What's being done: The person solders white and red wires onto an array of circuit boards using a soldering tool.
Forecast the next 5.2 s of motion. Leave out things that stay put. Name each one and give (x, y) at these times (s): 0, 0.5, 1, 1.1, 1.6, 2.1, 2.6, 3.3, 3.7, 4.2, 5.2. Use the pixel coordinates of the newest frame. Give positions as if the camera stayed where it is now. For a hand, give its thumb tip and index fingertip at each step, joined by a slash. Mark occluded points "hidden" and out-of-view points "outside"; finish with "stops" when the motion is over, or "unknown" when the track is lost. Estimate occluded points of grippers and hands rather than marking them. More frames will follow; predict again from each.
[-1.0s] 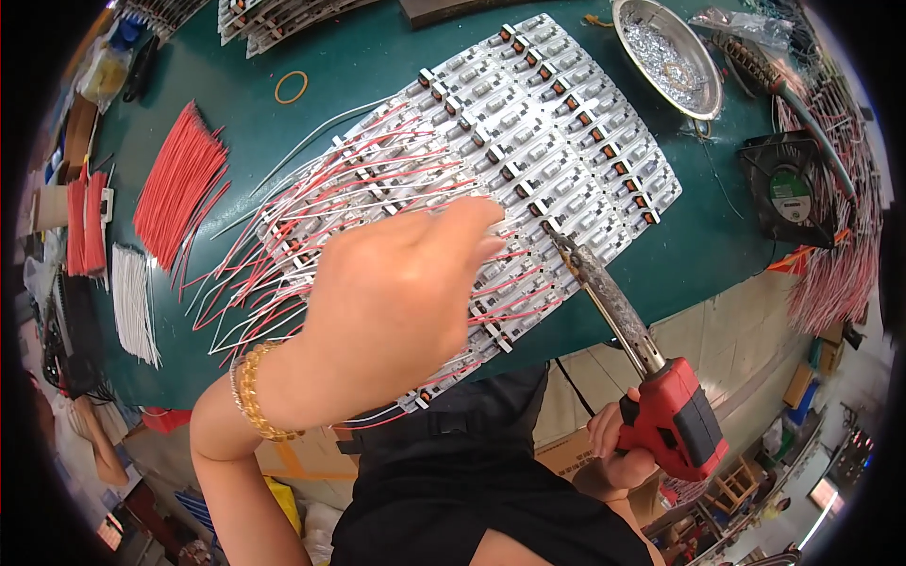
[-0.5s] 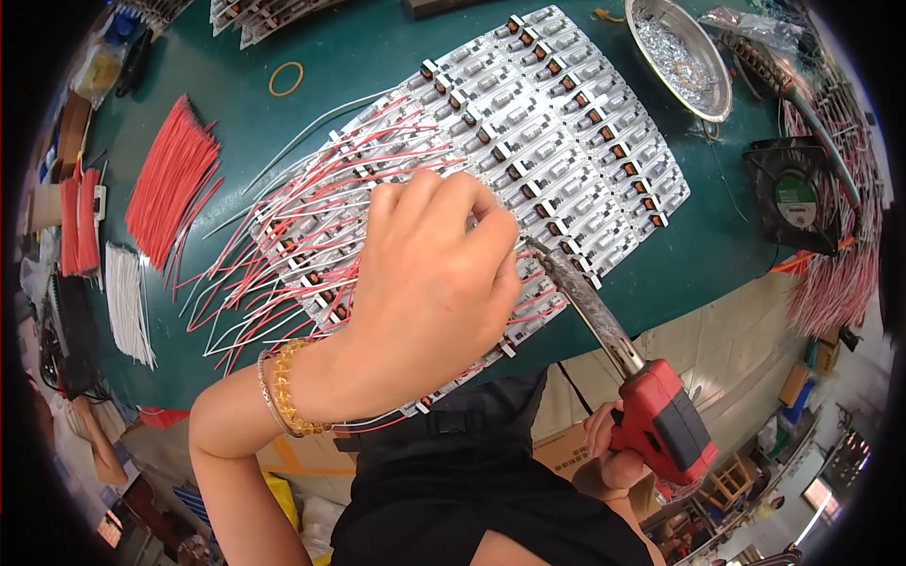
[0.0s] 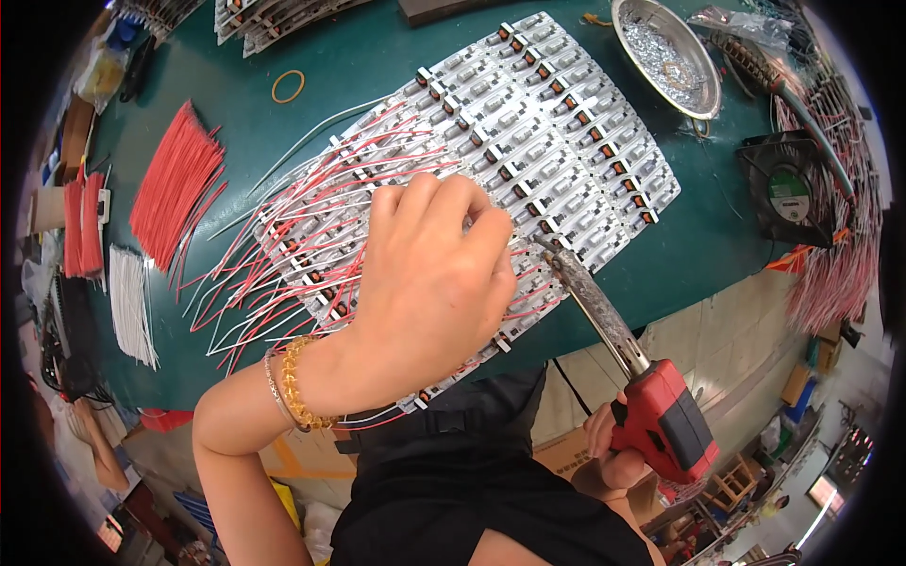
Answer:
red and black soldering gun: (650, 396) (663, 395) (642, 385) (638, 382) (663, 394) (689, 394) (715, 397) (655, 409) (638, 421) (655, 402) (640, 388)
thin white wire: hidden (479, 255) (476, 253) (474, 252) (481, 250) (462, 259) (456, 257) hidden hidden hidden hidden
left hand: (488, 256)/(487, 250) (485, 248)/(478, 246) (489, 245)/(475, 245) (489, 244)/(475, 246) (491, 242)/(480, 245) (477, 248)/(466, 248) (478, 246)/(473, 240) (498, 267)/(498, 261) (500, 267)/(499, 264) (502, 263)/(498, 268) (489, 252)/(488, 248)
right hand: (619, 472)/(622, 382) (639, 466)/(627, 379) (603, 440)/(597, 384) (599, 424)/(598, 379) (631, 468)/(623, 375) (661, 470)/(638, 368) (685, 462)/(672, 370) (635, 481)/(613, 405) (588, 446)/(594, 443) (630, 467)/(619, 384) (584, 422)/(585, 413)

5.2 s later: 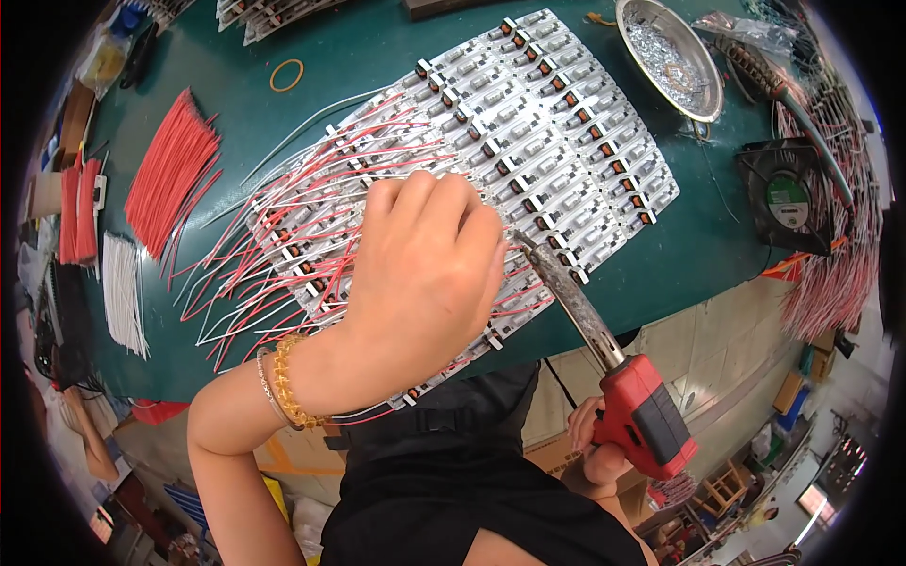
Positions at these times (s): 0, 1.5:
red and black soldering gun: (633, 392) (692, 365)
left hand: (485, 249)/(485, 245) (142, 292)/(121, 275)
right hand: (575, 424)/(577, 416) (669, 444)/(658, 344)

